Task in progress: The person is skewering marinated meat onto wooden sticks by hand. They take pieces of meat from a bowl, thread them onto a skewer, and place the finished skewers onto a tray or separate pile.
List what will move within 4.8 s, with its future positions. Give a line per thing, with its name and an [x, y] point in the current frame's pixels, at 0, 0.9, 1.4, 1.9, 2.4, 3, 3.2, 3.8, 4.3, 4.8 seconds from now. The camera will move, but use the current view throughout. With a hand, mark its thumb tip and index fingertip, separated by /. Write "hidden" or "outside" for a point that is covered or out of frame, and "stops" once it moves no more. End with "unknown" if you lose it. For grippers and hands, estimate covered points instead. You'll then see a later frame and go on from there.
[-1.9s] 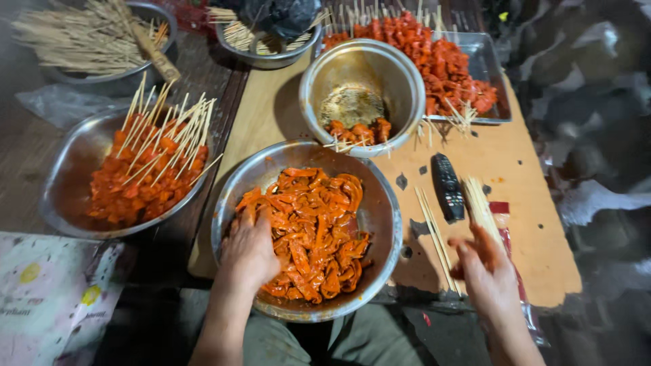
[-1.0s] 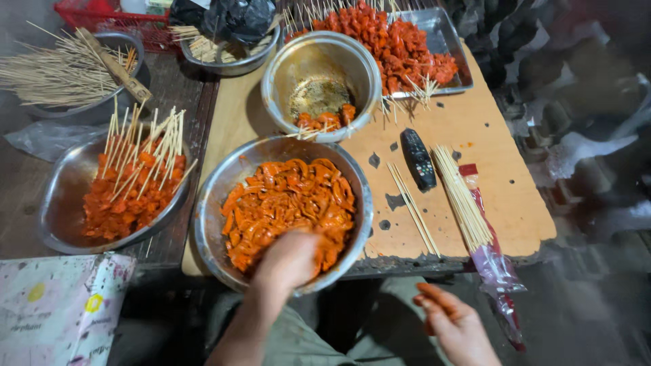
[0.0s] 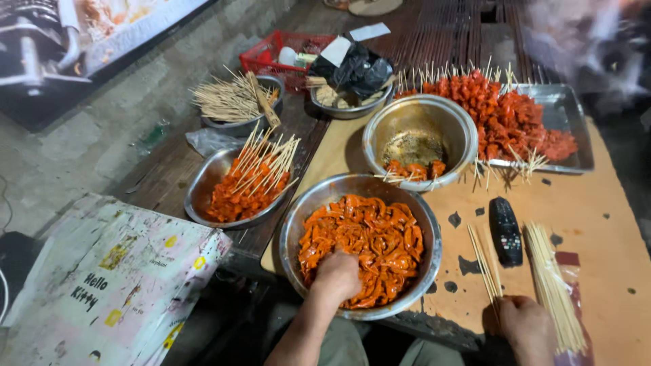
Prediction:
single wooden skewer: hidden [457, 286] [429, 283] [383, 278] [373, 290] [388, 293] [388, 299] [390, 303] [386, 307] [388, 273]
marinated meat piece: hidden hidden hidden hidden [348, 241] [341, 257] [354, 251] [363, 247] [362, 257] [392, 280]
left hand: [353, 277]/[351, 271] [377, 265]/[380, 230] [355, 203]/[354, 202] [346, 228]/[349, 222] [347, 253]/[355, 241] [351, 258]/[354, 262] [354, 254]/[368, 255] [351, 242]/[361, 237] [360, 257]/[370, 258] [351, 245]/[350, 244]
right hand: [503, 297]/[509, 300] [467, 342]/[466, 343] [445, 335]/[443, 338] [403, 331]/[395, 324] [397, 338]/[391, 331] [407, 342]/[401, 335] [406, 348]/[401, 339] [415, 356]/[409, 344] [415, 357]/[407, 346] [413, 327]/[405, 320]

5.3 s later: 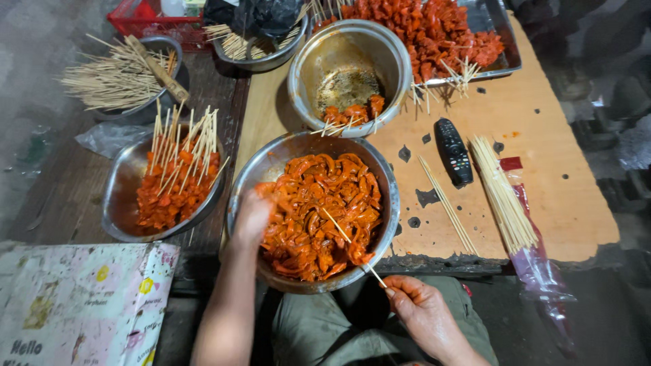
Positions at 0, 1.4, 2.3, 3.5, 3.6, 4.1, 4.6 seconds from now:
single wooden skewer: [354, 247] [342, 269] [344, 270] [360, 281] [358, 280] [346, 273] [318, 262]
marinated meat piece: [357, 252] [342, 270] [341, 266] [357, 280] [354, 278] [341, 271] [324, 270]
marinated meat piece: hidden [300, 237] [298, 227] [314, 257] [315, 257] [308, 239] [314, 255]
left hand: [275, 198]/[280, 187] [301, 235]/[296, 210] [288, 229]/[297, 213] [303, 262]/[309, 257] [308, 259]/[310, 262] [292, 228]/[308, 223] [301, 240]/[303, 233]
right hand: [391, 295]/[382, 290] [374, 310]/[365, 302] [373, 306]/[365, 295] [405, 306]/[391, 293] [401, 305]/[388, 292] [376, 303]/[367, 299] [352, 303]/[343, 303]

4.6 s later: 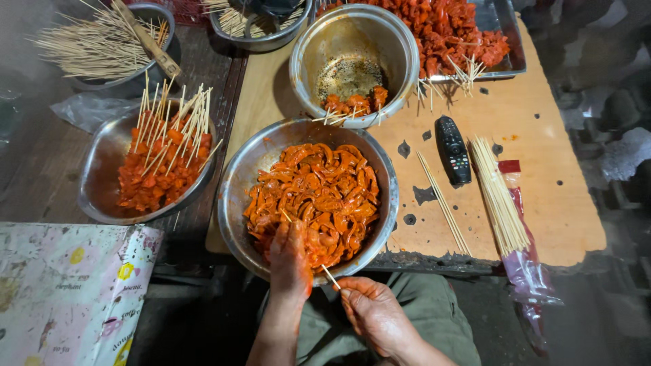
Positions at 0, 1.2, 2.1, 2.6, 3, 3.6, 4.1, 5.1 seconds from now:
single wooden skewer: [311, 249] [400, 223] [359, 242] [352, 246] [354, 244] [357, 253] [351, 250] [355, 240]
marinated meat piece: [317, 257] [404, 232] [363, 250] [356, 252] [360, 252] [360, 258] [351, 251] [360, 246]
marinated meat piece: [307, 242] [390, 211] [345, 229] [338, 233] [343, 233] [343, 240] [337, 234] [344, 229]
marinated meat piece: hidden hidden hidden [294, 194] [296, 193] [302, 202] [306, 211] [317, 202]
left hand: [294, 226]/[297, 219] [334, 198]/[333, 184] [276, 179]/[285, 172] [292, 186]/[292, 183] [305, 199]/[305, 172] [317, 206]/[313, 190] [306, 211]/[302, 197] [303, 189]/[311, 177]
right hand: [345, 292]/[336, 291] [431, 275]/[420, 266] [393, 289]/[384, 282] [388, 291]/[378, 284] [391, 291]/[382, 285] [394, 297]/[383, 289] [381, 288]/[369, 280] [388, 283]/[379, 274]

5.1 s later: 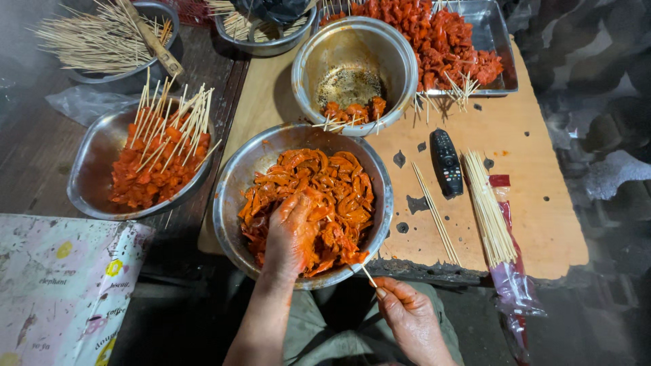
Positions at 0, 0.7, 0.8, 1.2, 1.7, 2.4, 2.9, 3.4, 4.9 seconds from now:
single wooden skewer: [351, 251] [346, 262] [342, 259] [335, 249] [333, 239] [382, 183] [373, 86] [377, 99] hidden
small bunch of wooden skewers: [436, 215] [436, 215] [436, 215] [436, 215] [436, 215] [436, 215] [436, 215] [435, 196] [423, 213]
marinated meat piece: [355, 257] [349, 267] [345, 264] [338, 254] [357, 228] [383, 191] [376, 89] hidden hidden
marinated meat piece: [340, 239] [334, 251] [332, 250] [329, 241] [346, 212] [371, 172] [367, 80] hidden hidden
marinated meat piece: [316, 210] [314, 220] [314, 222] [309, 213] [320, 210] [357, 150] [358, 72] hidden hidden
left hand: [304, 198]/[312, 185] [306, 214]/[318, 211] [308, 218]/[319, 214] [278, 212]/[289, 202] [336, 222]/[335, 218] [313, 208]/[299, 188] [300, 237]/[293, 220] [292, 176]/[293, 156] [307, 178]/[309, 165]
right hand: [381, 296]/[373, 286] [378, 302]/[368, 294] [373, 299]/[364, 292] [366, 291]/[357, 284] [357, 289]/[350, 281] [419, 243]/[419, 233] [395, 103]/[391, 102] [426, 196]/[426, 185] [476, 244]/[472, 242]

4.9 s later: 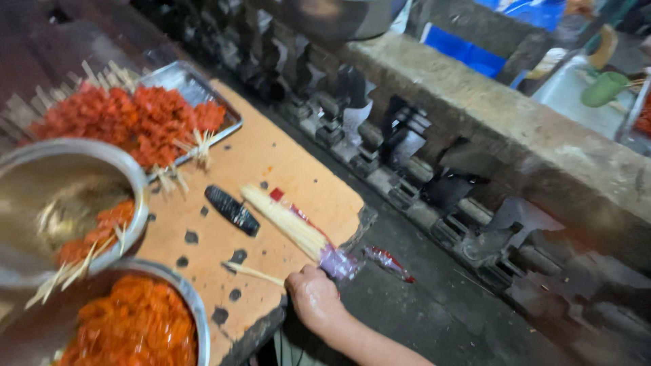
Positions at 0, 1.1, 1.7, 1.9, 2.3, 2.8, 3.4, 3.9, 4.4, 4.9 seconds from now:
small bunch of wooden skewers: [259, 274] [223, 338] [195, 356] [195, 358] [195, 360] [241, 299] [242, 311] [245, 312] [244, 307] [238, 318]
small marinated meat piece: hidden outside outside outside outside [187, 320] [184, 335] [185, 343] [182, 339] [179, 348]
left hand: [90, 364]/[86, 343] outside/[68, 365] outside outside outside [125, 346]/[130, 333] outside outside/[109, 345] outside outside
right hand: [295, 290]/[292, 289] outside outside outside outside [249, 351]/[241, 348] [248, 365]/[240, 363] outside outside outside

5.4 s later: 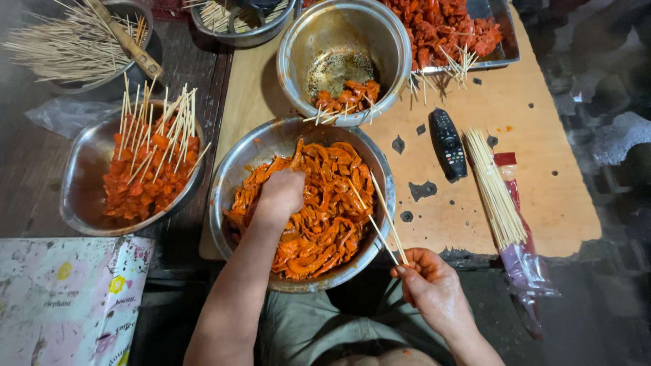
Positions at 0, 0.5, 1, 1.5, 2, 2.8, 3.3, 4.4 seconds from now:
small bunch of wooden skewers: [384, 222] [376, 221] [376, 222] [374, 226] [378, 226] [375, 226] [377, 222] [392, 206]
small marinated meat piece: [368, 212] [361, 215] [362, 216] [359, 216] [363, 218] [358, 220] [361, 212] [378, 199]
left hand: [293, 194]/[296, 187] [307, 192]/[303, 165] [294, 230]/[297, 212] [275, 190]/[280, 182] [250, 193]/[252, 177] [300, 193]/[300, 187] [289, 189]/[284, 175] [264, 206]/[263, 184]
right hand: [405, 270]/[398, 263] [397, 269]/[392, 265] [397, 270]/[392, 267] [396, 273]/[390, 266] [399, 273]/[394, 269] [396, 274]/[391, 268] [398, 267]/[393, 263] [409, 252]/[405, 247]

